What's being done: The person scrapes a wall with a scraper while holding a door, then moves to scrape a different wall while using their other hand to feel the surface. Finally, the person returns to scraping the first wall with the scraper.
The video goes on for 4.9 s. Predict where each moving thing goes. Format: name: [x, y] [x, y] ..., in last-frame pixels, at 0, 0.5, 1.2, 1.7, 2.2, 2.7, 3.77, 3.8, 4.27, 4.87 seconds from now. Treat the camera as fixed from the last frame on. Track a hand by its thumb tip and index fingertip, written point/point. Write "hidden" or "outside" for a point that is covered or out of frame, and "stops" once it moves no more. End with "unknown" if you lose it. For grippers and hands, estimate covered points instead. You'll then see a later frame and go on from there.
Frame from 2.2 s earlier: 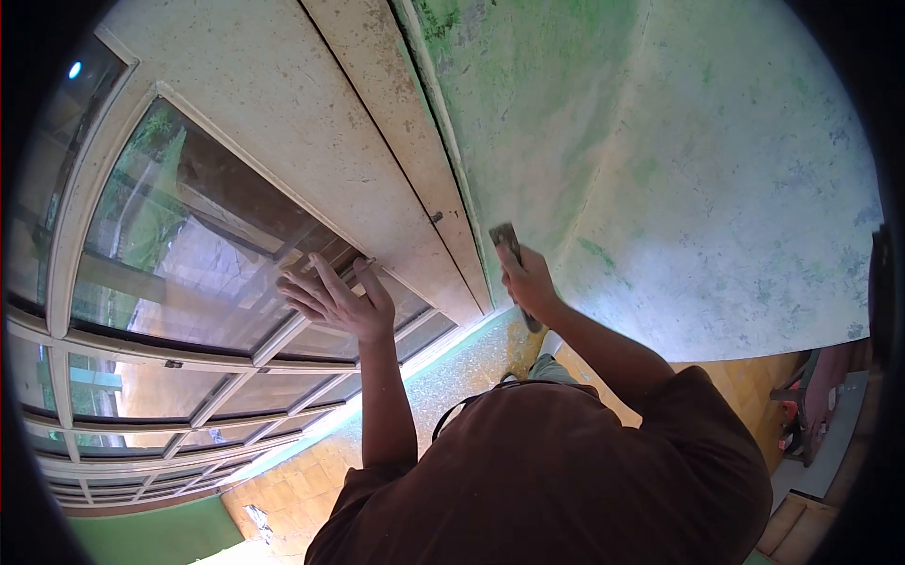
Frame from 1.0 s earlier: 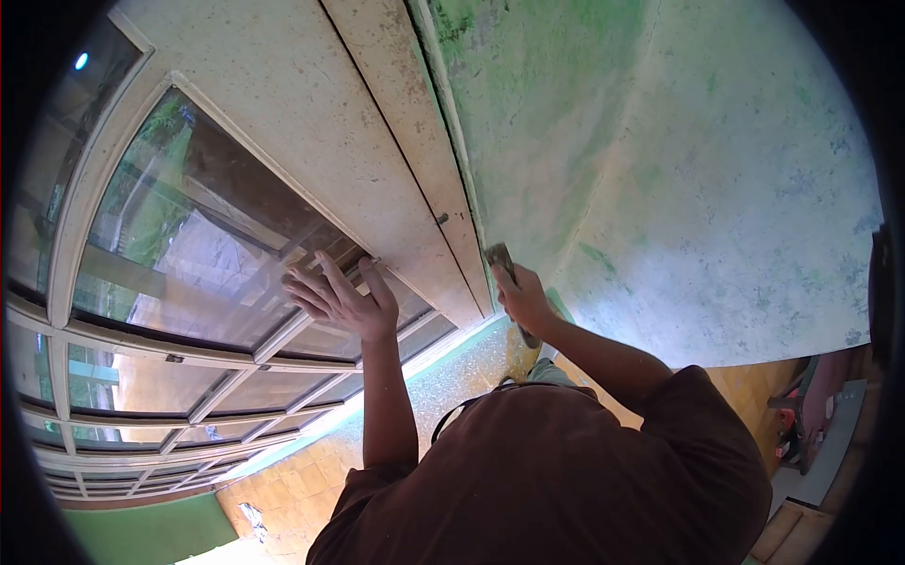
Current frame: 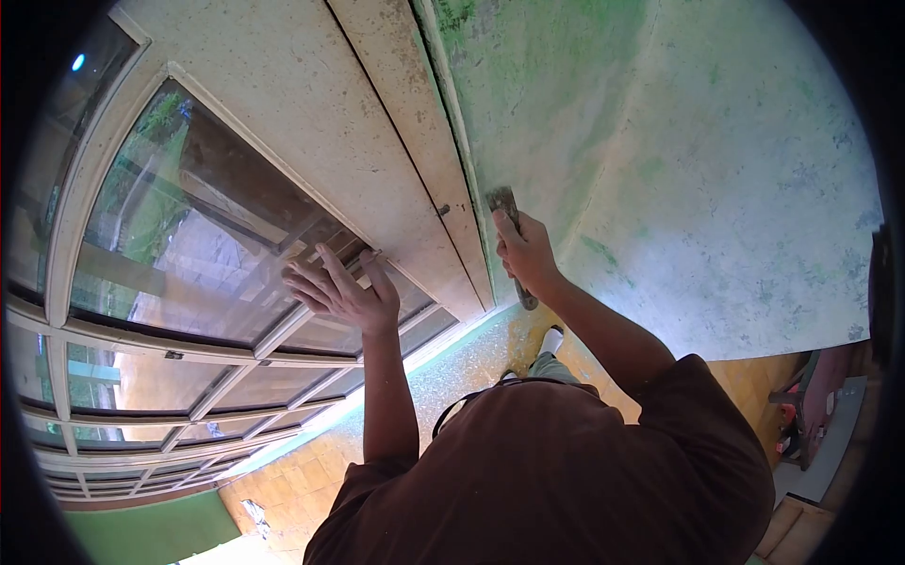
metal scraper with green and yellow handle: [515, 249] [522, 279] [522, 269] [528, 291] [520, 290] [515, 295] [512, 296] [511, 294] [513, 290] [509, 277]
right hand: [499, 218]/[507, 243] [502, 239]/[510, 261] [504, 240]/[511, 265] [509, 256]/[515, 280] [501, 256]/[508, 277] [501, 275]/[506, 280] [500, 272]/[505, 274] [499, 269]/[505, 271] [500, 267]/[506, 269] [497, 245]/[498, 266]

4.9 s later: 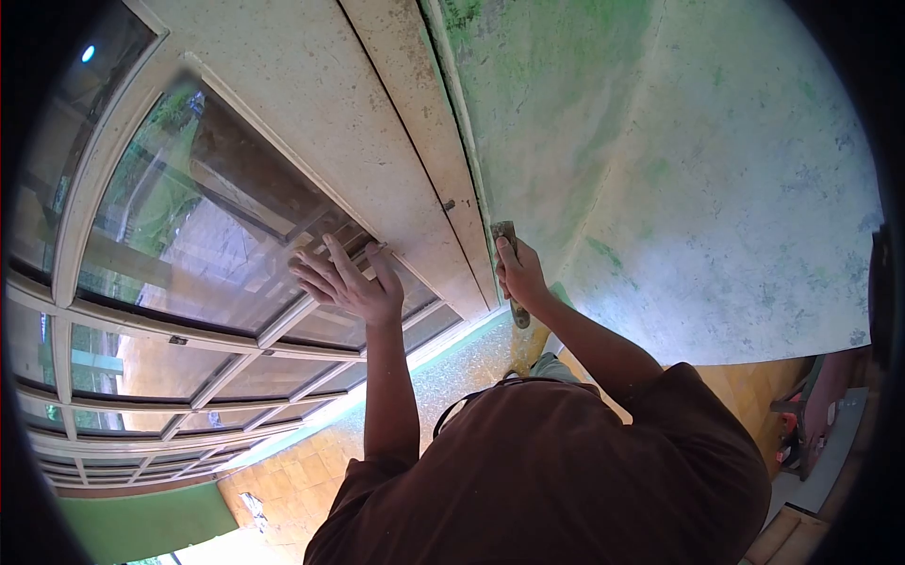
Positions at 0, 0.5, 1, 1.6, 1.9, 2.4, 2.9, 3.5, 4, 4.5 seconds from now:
metal scraper with green and yellow handle: [512, 274] [515, 267] [524, 274] [519, 255] [528, 276] [516, 257] [523, 313] [590, 358] [680, 419] [720, 445]
right hand: [502, 242]/[502, 263] [501, 233]/[507, 257] [509, 239]/[514, 263] [503, 221]/[510, 247] [510, 229]/[515, 256] [495, 204]/[501, 234] [515, 266]/[511, 289] [584, 374]/[575, 374] [680, 437]/[668, 433] [709, 477]/[725, 466]

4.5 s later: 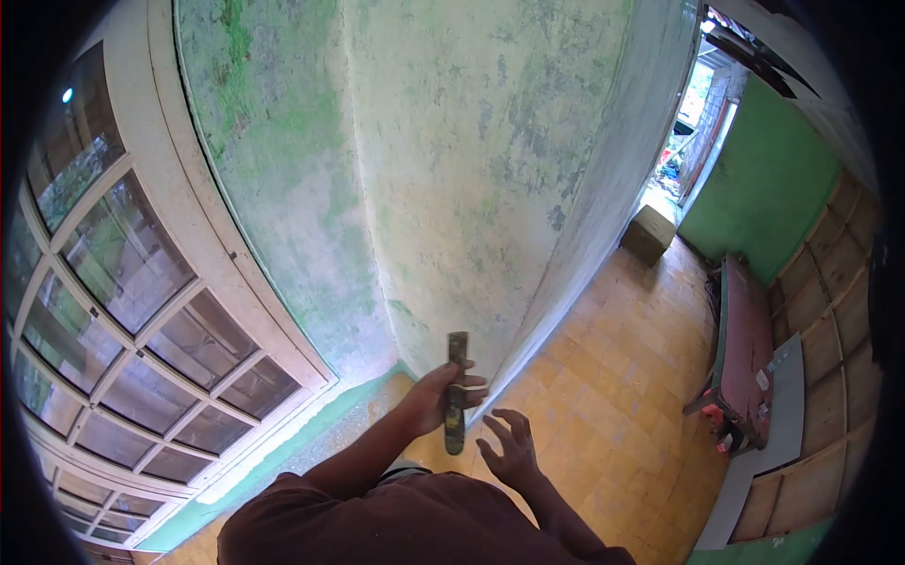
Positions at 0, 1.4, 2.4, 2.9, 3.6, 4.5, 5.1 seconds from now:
metal scraper with green and yellow handle: [455, 393] [403, 45] [381, 50] [390, 43] [386, 50] [397, 53] [396, 50]
left hand: [453, 364]/[472, 366] [385, 192]/[379, 170] unknown
right hand: [482, 439]/[489, 420] [403, 19]/[404, 39] [378, 23]/[385, 45] [390, 19]/[392, 38] [386, 21]/[392, 42] [401, 25]/[401, 43] [394, 28]/[398, 42]

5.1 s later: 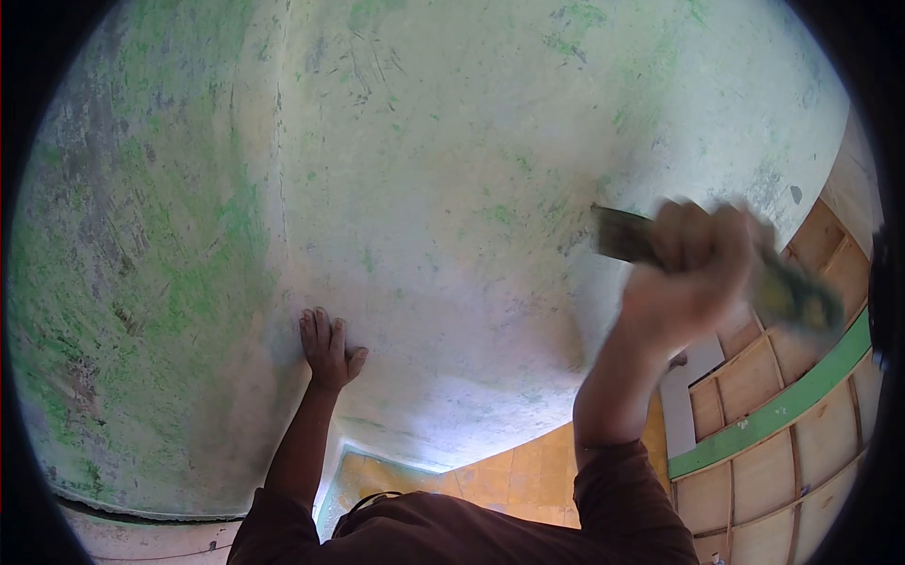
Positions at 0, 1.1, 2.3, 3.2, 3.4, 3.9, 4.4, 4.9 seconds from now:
metal scraper with green and yellow handle: [715, 260] [706, 312] [721, 264] [742, 282] [730, 260] [741, 310] [741, 301] [723, 296]
right hand: [747, 217]/[741, 261] [766, 353]/[716, 346] [790, 247]/[741, 268] [777, 197]/[745, 249] [782, 211]/[745, 261] [789, 267]/[754, 286] [803, 316]/[763, 318] [781, 327]/[746, 321]

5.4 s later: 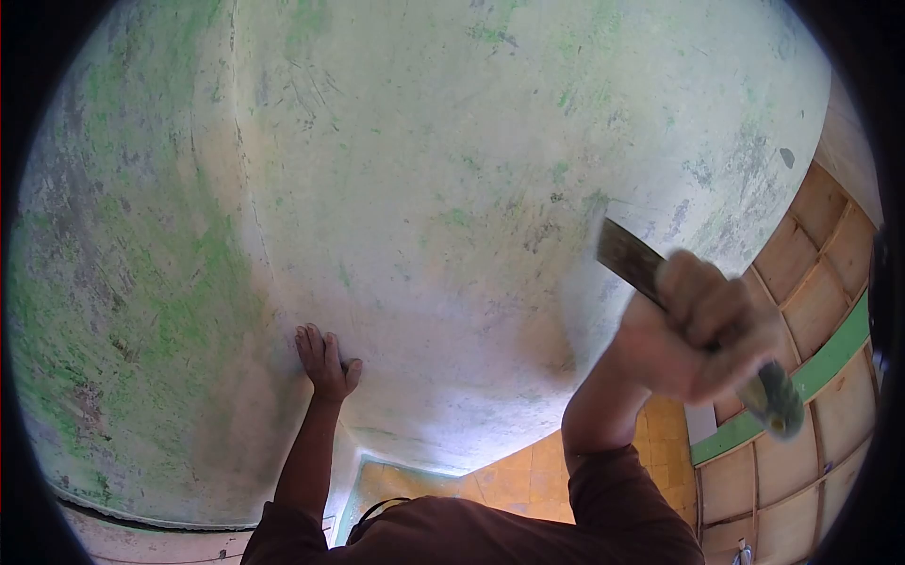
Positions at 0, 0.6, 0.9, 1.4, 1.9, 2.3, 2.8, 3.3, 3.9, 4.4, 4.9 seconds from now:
metal scraper with green and yellow handle: [704, 314] [740, 311] [740, 311] [730, 302] [720, 273] [737, 318] [685, 338] [688, 363] [514, 443] [539, 464] [565, 471]
left hand: [357, 361]/[328, 331] [357, 361]/[328, 331] [357, 361]/[328, 331] [357, 361]/[329, 331] [357, 361]/[328, 331] [357, 362]/[328, 331] [358, 362]/[328, 331] [356, 360]/[328, 330] [356, 360]/[327, 331] [369, 381]/[331, 336] [572, 487]/[580, 446]
right hand: [772, 350]/[724, 348] [813, 312]/[765, 321] [808, 304]/[763, 314] [799, 318]/[752, 324] [801, 297]/[751, 312] [806, 347]/[761, 347] [749, 384]/[701, 371] [736, 389]/[693, 373] [503, 471]/[496, 443] [525, 482]/[527, 460] [554, 489]/[571, 460]

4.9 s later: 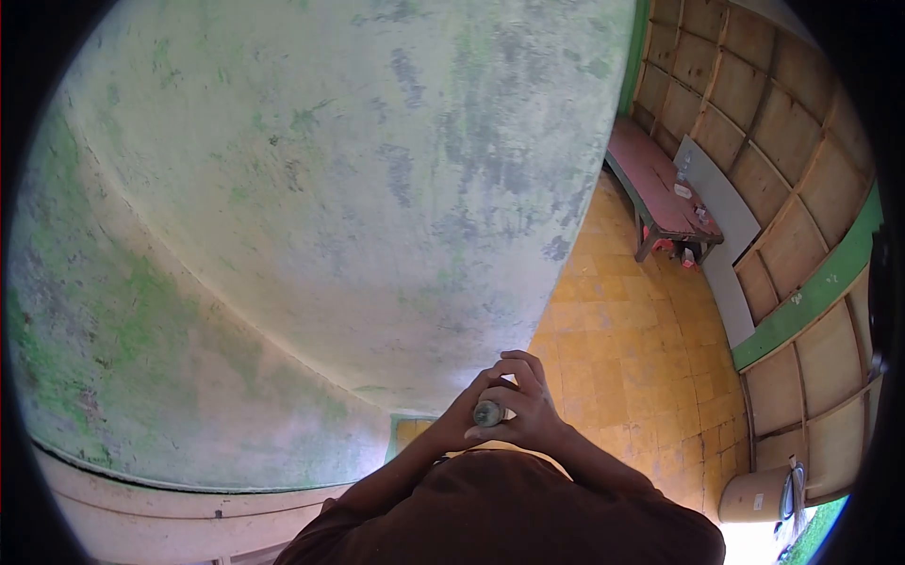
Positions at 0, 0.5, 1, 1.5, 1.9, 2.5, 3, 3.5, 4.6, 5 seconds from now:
metal scraper with green and yellow handle: [491, 408] [369, 376] [370, 344] [364, 349] [375, 331] [362, 350] [369, 347] [362, 354] [366, 318] [369, 340]
left hand: [508, 427]/[512, 378] [342, 384]/[365, 384] [319, 352]/[355, 356] [316, 359]/[352, 358] [333, 341]/[360, 346] [326, 365]/[355, 360] [326, 362]/[359, 358] [316, 370]/[352, 367] [310, 347]/[349, 343] [330, 361]/[361, 355]
right hand: [474, 430]/[489, 396] [581, 407]/[575, 391] [618, 407]/[605, 407] [620, 404]/[604, 409] [622, 397]/[605, 409] [622, 385]/[606, 401] [620, 388]/[604, 404] [622, 389]/[606, 407] [619, 387]/[607, 407] [605, 389]/[592, 407]

